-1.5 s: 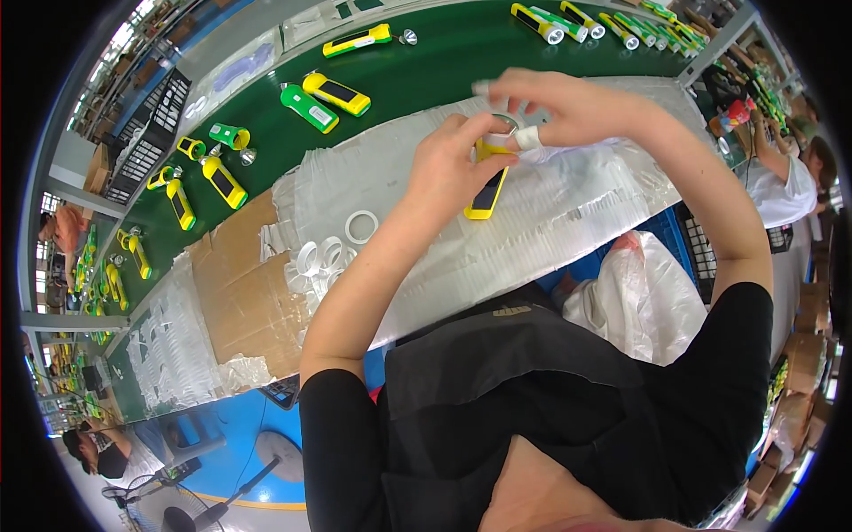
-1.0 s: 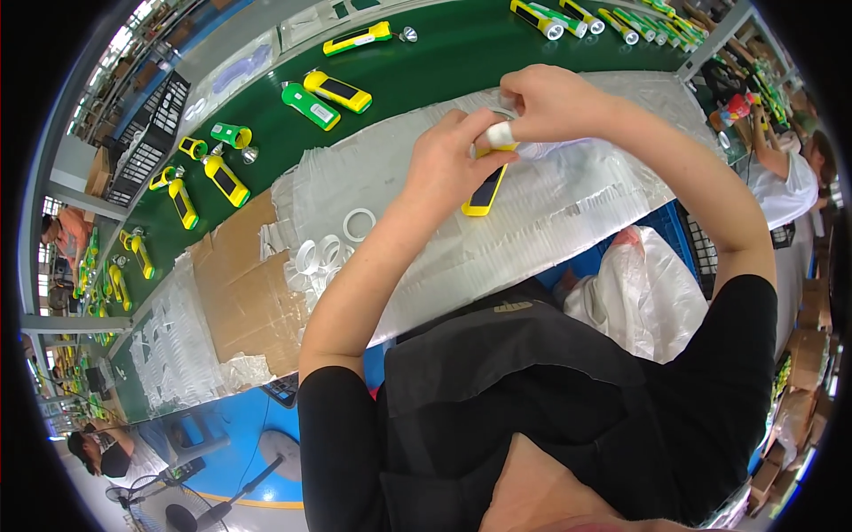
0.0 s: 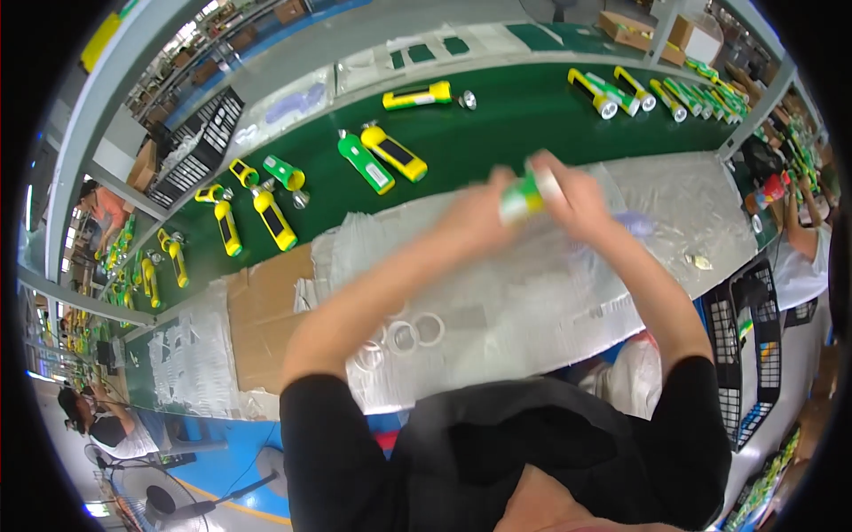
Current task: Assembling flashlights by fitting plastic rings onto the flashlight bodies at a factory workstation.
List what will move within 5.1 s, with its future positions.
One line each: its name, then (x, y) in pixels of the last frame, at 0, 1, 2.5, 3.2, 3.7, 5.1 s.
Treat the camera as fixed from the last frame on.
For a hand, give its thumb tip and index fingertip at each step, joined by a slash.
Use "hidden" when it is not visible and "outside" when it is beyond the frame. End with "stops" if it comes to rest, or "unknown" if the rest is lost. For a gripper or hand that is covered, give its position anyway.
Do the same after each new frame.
yellow and green flashlight: (522, 199) (553, 100) stops
yellow and green flashlight: (418, 96) (508, 150) (589, 335) (478, 365) (473, 284) (489, 304)
white plastic ring: (549, 185) (575, 113) stops
white plastic ring: (397, 300) (397, 300) (397, 300) (397, 300) (394, 280) (511, 248)
left hand: (523, 231)/(519, 184) (508, 177)/(493, 143) (546, 260)/(549, 224) (465, 321)/(482, 293) (404, 302)/(393, 282) (519, 279)/(510, 250)
right hand: (536, 186)/(533, 168) (512, 132)/(511, 130) (590, 290)/(563, 271) (464, 318)/(452, 301) (465, 250)/(461, 223) (530, 256)/(518, 234)

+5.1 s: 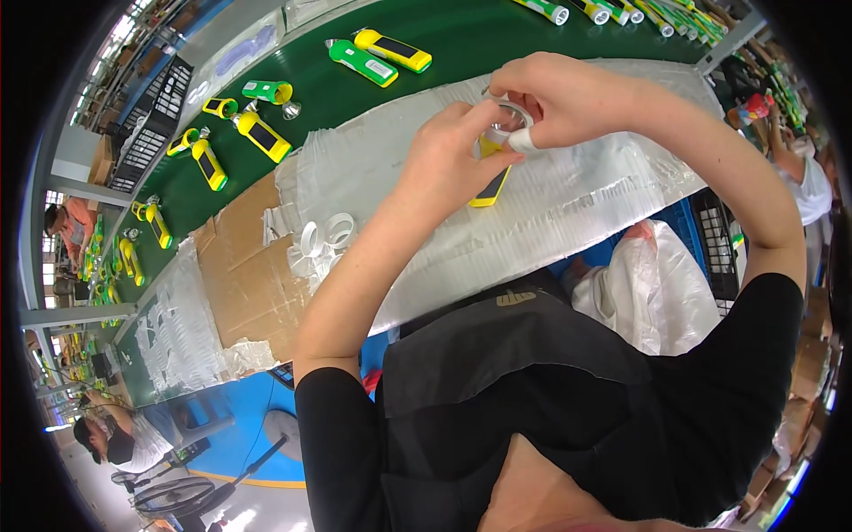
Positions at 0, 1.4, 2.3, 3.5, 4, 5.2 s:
yellow and green flashlight: (491, 170) (474, 22) (493, 3) stops
yellow and green flashlight: (393, 51) (393, 51) (489, 188) (534, 229) (439, 272) (444, 183)
white plastic ring: (506, 120) (520, 18) stops
white plastic ring: (385, 237) (385, 237) (385, 237) (385, 237) (385, 237) (426, 143)
left hand: (516, 156)/(504, 125) (447, 66)/(442, 24) (452, 126)/(464, 119) (500, 182)/(504, 138) (417, 227)/(437, 199) (439, 183)/(430, 146)
right hand: (525, 131)/(510, 111) (514, 17)/(514, 19) (473, 153)/(451, 171) (535, 183)/(505, 165) (424, 223)/(409, 212) (440, 159)/(433, 107)

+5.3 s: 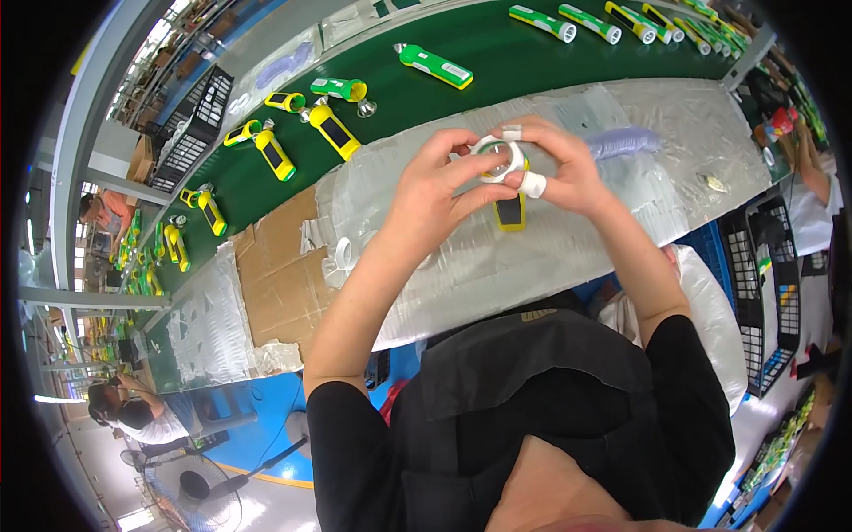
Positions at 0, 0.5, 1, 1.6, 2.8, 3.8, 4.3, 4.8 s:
yellow and green flashlight: (509, 197) (522, 199) (519, 200) (515, 203) (509, 200) (524, 81) (546, 26) (546, 26)
green and yellow flashlight: (435, 66) (435, 66) (435, 66) (435, 66) (435, 66) (435, 66) (475, 58) (513, 192)
white plastic ring: (498, 158) (536, 151) (544, 149) (537, 145) (520, 144) (554, 71) (562, 38) (562, 38)
left hand: (505, 196)/(502, 157) (547, 188)/(535, 154) (550, 186)/(540, 153) (549, 177)/(535, 142) (541, 173)/(522, 140) (522, 104)/(498, 65) (506, 81)/(498, 79) (492, 130)/(494, 126)
right hand: (514, 172)/(510, 124) (570, 155)/(537, 139) (555, 158)/(551, 132) (534, 157)/(543, 128) (521, 148)/(544, 118) (548, 71)/(545, 67) (502, 53)/(516, 60) (495, 185)/(481, 182)

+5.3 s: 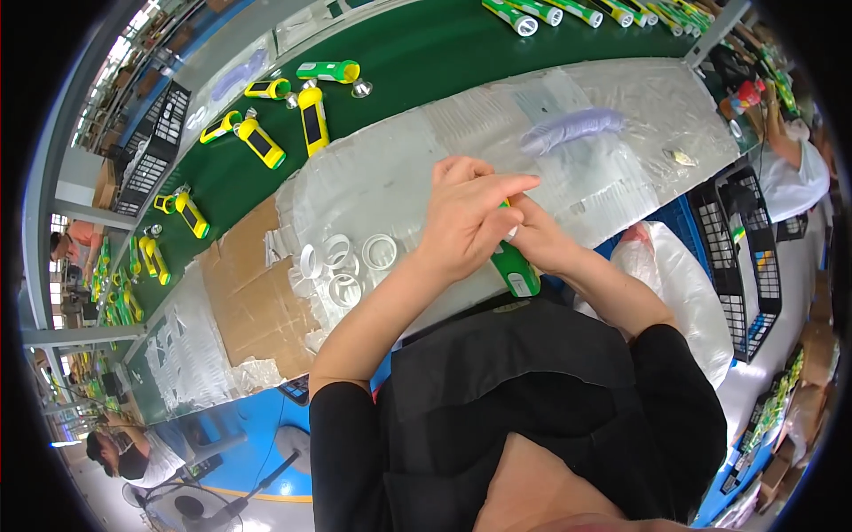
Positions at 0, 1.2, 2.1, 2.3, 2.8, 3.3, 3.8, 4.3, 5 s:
green and yellow flashlight: (513, 259) (484, 262) (457, 200) (463, 197) (469, 198) (476, 204) (477, 204) stops
white plastic ring: (379, 251) (379, 251) (417, 153) (429, 156) (470, 153) (484, 150) (486, 147) (493, 150) (489, 140)
left hand: (521, 206)/(532, 183) (453, 226)/(476, 195) (427, 187)/(403, 146) (442, 192)/(433, 159) (474, 200)/(472, 152) (504, 184)/(487, 150) (507, 178)/(490, 145) (509, 184)/(496, 151) (513, 172)/(493, 142)
right hand: (484, 214)/(467, 188) (458, 234)/(437, 215) (440, 181)/(427, 153) (441, 182)/(424, 150) (495, 177)/(482, 127) (526, 152)/(502, 138) (494, 171)/(503, 123) (492, 175)/(496, 131) (497, 151)/(495, 121)

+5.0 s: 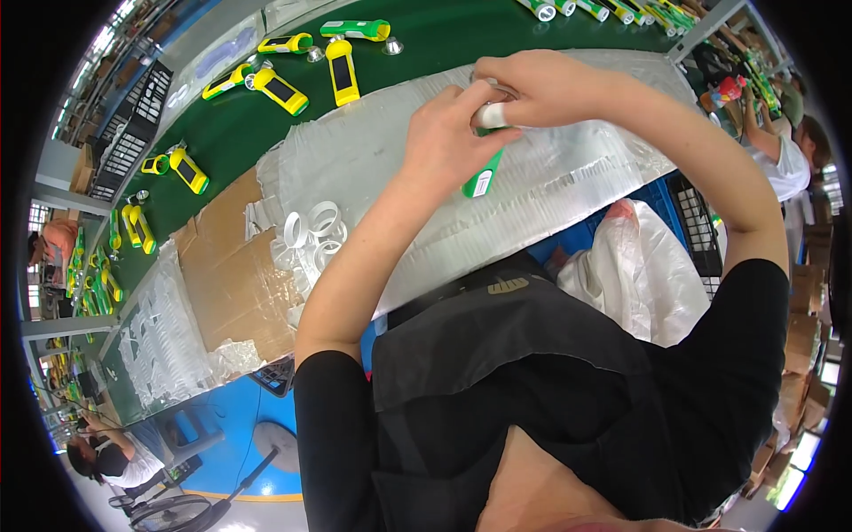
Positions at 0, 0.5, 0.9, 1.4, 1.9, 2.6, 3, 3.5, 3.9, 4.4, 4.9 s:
green and yellow flashlight: (485, 162) (484, 164) (487, 166) (487, 160) (481, 166) (469, 152) (444, 79) (488, 0) stops
yellow and green flashlight: (342, 72) (342, 72) (342, 72) (342, 72) (342, 72) (342, 72) (342, 72) (352, 44) (422, 137) (478, 224) (565, 203)
white plastic ring: (495, 101) (503, 106) (504, 97) (505, 101) (498, 104) (500, 91) (470, 55) (500, 11) stops
left hand: (513, 133)/(497, 104) (510, 133)/(499, 104) (516, 126)/(503, 97) (519, 132)/(505, 101) (514, 133)/(498, 104) (494, 178)/(477, 123) (441, 103)/(420, 74) (381, 80)/(374, 53) (406, 104)/(394, 74) (471, 182)/(485, 165) (504, 146)/(492, 111)
right hand: (499, 113)/(497, 89) (494, 120)/(502, 84) (491, 108)/(507, 81) (500, 122)/(515, 90) (491, 115)/(500, 89) (501, 111)/(493, 87) (471, 50)/(465, 44) (429, 32)/(439, 32) (447, 101)/(419, 112) (458, 193)/(442, 179) (559, 160)/(528, 148)

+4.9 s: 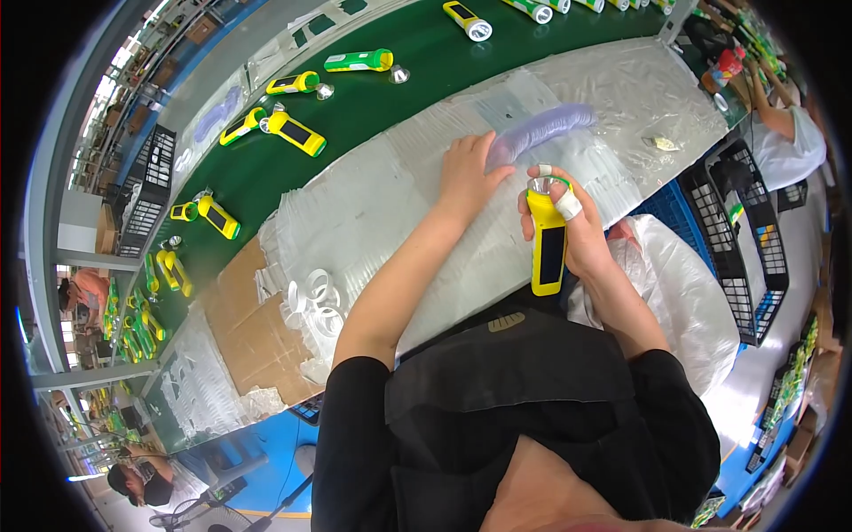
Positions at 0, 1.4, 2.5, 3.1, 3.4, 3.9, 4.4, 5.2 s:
yellow and green flashlight: (549, 239) (389, 213) (415, 218) (420, 214) (423, 215) (425, 217) (421, 223) (408, 218)
white plastic ring: hidden (284, 246) (433, 159) (446, 160) (451, 143) (446, 136) (427, 143) (411, 159)
left hand: (508, 167)/(490, 133) (299, 258)/(280, 225) (450, 198)/(429, 164) (460, 193)/(444, 167) (465, 181)/(448, 156) (465, 180)/(448, 155) (453, 174)/(429, 149) (431, 186)/(406, 162)
right hand: (555, 181)/(526, 171) (386, 190)/(376, 166) (455, 173)/(426, 145) (475, 160)/(454, 138) (452, 168)/(464, 126) (441, 159)/(448, 125) (432, 155)/(434, 127) (409, 185)/(411, 140)

